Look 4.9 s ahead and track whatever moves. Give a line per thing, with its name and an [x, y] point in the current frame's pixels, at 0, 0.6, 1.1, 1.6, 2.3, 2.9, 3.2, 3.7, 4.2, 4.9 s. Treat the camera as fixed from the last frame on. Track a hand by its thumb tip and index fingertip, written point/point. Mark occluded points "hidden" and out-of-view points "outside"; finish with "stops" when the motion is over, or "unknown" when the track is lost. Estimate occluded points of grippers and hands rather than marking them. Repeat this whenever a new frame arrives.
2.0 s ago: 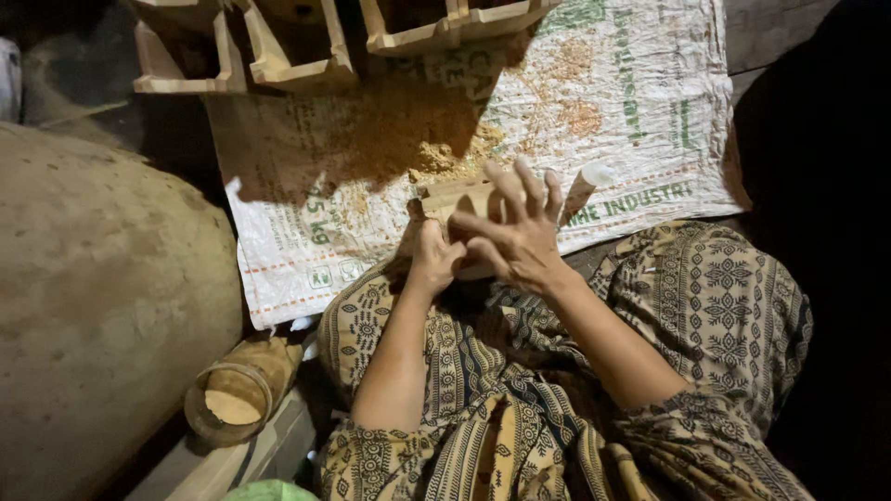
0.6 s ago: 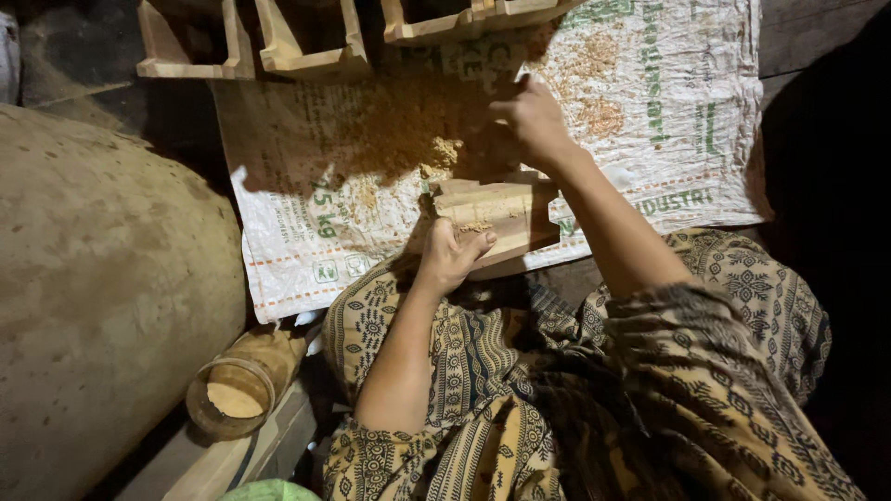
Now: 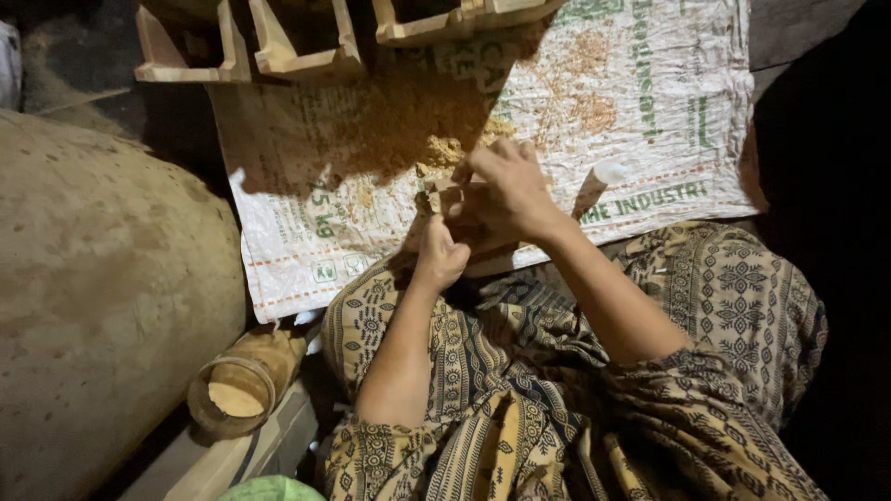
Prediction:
hollow wooden block: [476, 223] [484, 216] [481, 209] [474, 209] [472, 212] [453, 225] [447, 216] stops
left hand: [460, 244]/[447, 241] [485, 231]/[450, 252] [480, 233]/[457, 249] [468, 235]/[447, 252] [471, 234]/[443, 257] [439, 247]/[420, 252] [434, 236]/[418, 250] [440, 241]/[432, 242] [433, 237]/[423, 244] [446, 239]/[426, 250]
right hand: [469, 197]/[468, 177] [482, 117]/[489, 120] [543, 179]/[552, 174] [532, 189]/[546, 166] [524, 195]/[541, 169] [481, 127]/[471, 123] [494, 150]/[499, 146] [497, 189]/[513, 164] [500, 190]/[515, 169] [501, 200]/[510, 160]

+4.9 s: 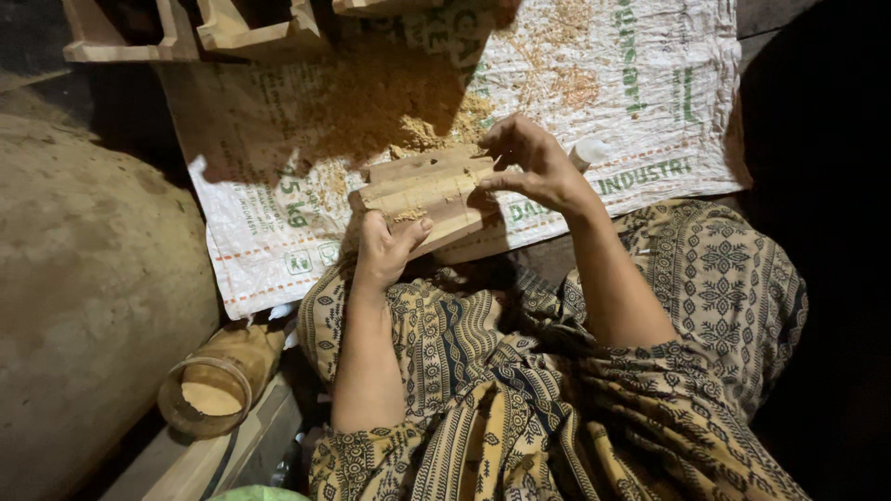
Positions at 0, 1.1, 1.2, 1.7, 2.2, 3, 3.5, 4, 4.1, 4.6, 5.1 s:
left hand: [424, 228]/[404, 240] [427, 219]/[398, 246] [426, 220]/[399, 245] [425, 220]/[399, 245] [425, 226]/[385, 230] [414, 222]/[389, 239] [421, 225]/[398, 239] [418, 226]/[403, 237] [418, 226]/[403, 236] [420, 225]/[402, 234] [410, 224]/[397, 227]
right hand: [478, 186]/[487, 144] [467, 185]/[483, 148] [468, 189]/[486, 147] [483, 178]/[493, 137] [479, 104]/[461, 105] [476, 166]/[485, 140] [466, 133]/[476, 127] [473, 179]/[484, 160] [472, 184]/[481, 155] [479, 152]/[488, 130] [450, 209]/[449, 189]

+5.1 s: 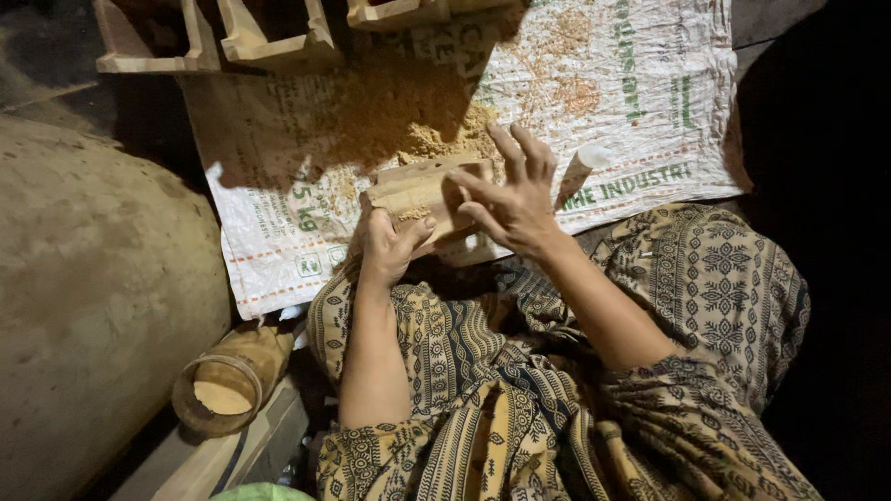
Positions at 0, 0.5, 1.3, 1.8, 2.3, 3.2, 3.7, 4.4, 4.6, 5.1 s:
left hand: [418, 226]/[405, 229] [421, 222]/[393, 231] [431, 222]/[395, 229] [423, 227]/[403, 239] [419, 234]/[405, 237] [437, 225]/[402, 231] [432, 223]/[405, 230] [413, 237]/[399, 239] [428, 232]/[413, 219] [416, 231]/[402, 234]
right hand: [457, 208]/[455, 190] [435, 223]/[420, 195] [482, 107]/[480, 114] [421, 188]/[425, 182] [412, 184]/[413, 168] [473, 100]/[468, 100] [434, 159]/[432, 162] [415, 195]/[410, 173] [405, 192]/[406, 166] [408, 165]/[411, 152]

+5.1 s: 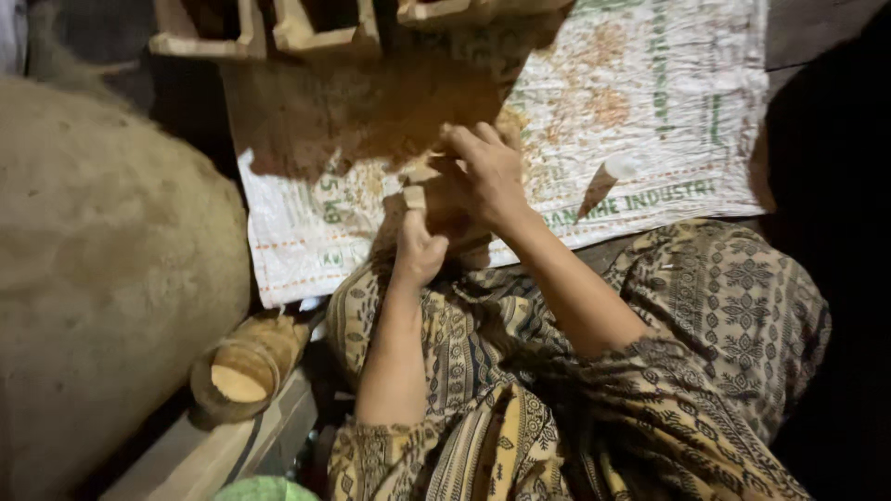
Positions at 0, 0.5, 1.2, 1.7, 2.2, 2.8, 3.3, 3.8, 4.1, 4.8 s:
hollow wooden block: [447, 203] [481, 211] [484, 198] stops
small white glue bottle: [618, 167] [618, 167] [504, 214] [462, 224] [457, 223] [456, 224] [462, 222] [470, 221] [472, 223] [493, 215]
left hand: [440, 227]/[427, 229] [472, 228]/[452, 229] [471, 238]/[462, 228] [483, 224]/[480, 228] [450, 235]/[451, 238] [482, 233]/[477, 242] [483, 235]/[475, 242] [484, 233]/[472, 234] [488, 235]/[477, 234] [476, 240]/[466, 225]
right hand: [442, 160]/[447, 147] [600, 184]/[644, 170] [505, 228]/[513, 205] [467, 232]/[468, 218] [462, 234]/[463, 224] [460, 236]/[461, 227] [468, 232]/[468, 223] [469, 229]/[475, 213] [471, 230]/[478, 216] [492, 223]/[500, 210]

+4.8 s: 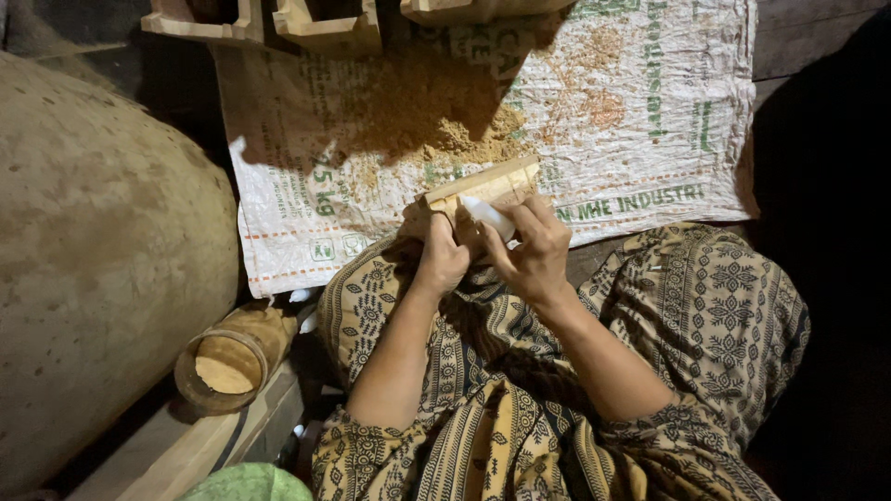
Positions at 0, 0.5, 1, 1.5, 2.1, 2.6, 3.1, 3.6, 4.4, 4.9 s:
hollow wooden block: [482, 198] [479, 204] [479, 205] [479, 205] [479, 205] [482, 206] [481, 205] [455, 206] [381, 177] [429, 193]
small white glue bottle: [489, 217] [507, 212] [522, 207] [539, 201] [555, 193] [571, 190] [557, 191] [621, 171] [602, 143] [595, 141]
left hand: [470, 242]/[460, 227] [453, 254]/[455, 228] [471, 243]/[456, 213] [474, 243]/[454, 217] [467, 242]/[451, 217] [459, 239]/[442, 217] [462, 240]/[445, 218] [470, 250]/[446, 245] [394, 213]/[367, 205] [410, 230]/[399, 202]
right hand: [488, 224]/[496, 212] [503, 218]/[512, 206] [517, 211]/[528, 202] [532, 206]/[544, 198] [548, 195]/[561, 190] [560, 191]/[574, 186] [551, 197]/[562, 190] [606, 181]/[622, 164] [601, 152]/[613, 147] [499, 209]/[508, 185]

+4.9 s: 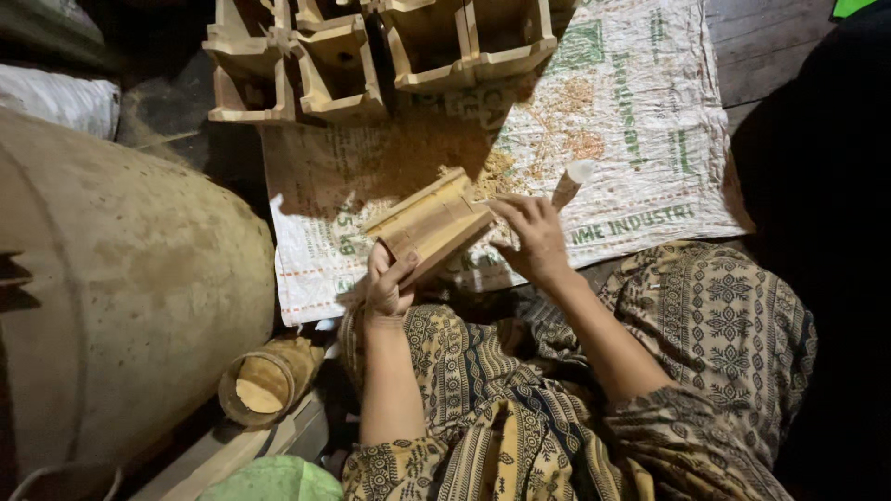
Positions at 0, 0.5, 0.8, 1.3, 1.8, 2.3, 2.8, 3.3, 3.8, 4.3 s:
hollow wooden block: [430, 227] [431, 238] [443, 248] [396, 234] [410, 216] [422, 215] [425, 217] [428, 216] [430, 218] [410, 216]
left hand: [415, 259]/[405, 236] [369, 266]/[388, 256] [415, 276]/[417, 273] [383, 239]/[363, 267] [385, 219]/[380, 249] [397, 222]/[386, 250] [402, 226]/[401, 255] [409, 227]/[399, 263] [415, 234]/[405, 262] [385, 223]/[382, 259]
right hand: [495, 238]/[498, 215] [480, 237]/[485, 218] [482, 218]/[482, 225] [498, 203]/[500, 192] [484, 185]/[486, 182] [480, 216]/[487, 196] [473, 224]/[481, 207] [476, 231]/[486, 210] [466, 238]/[484, 217] [449, 249]/[447, 217]

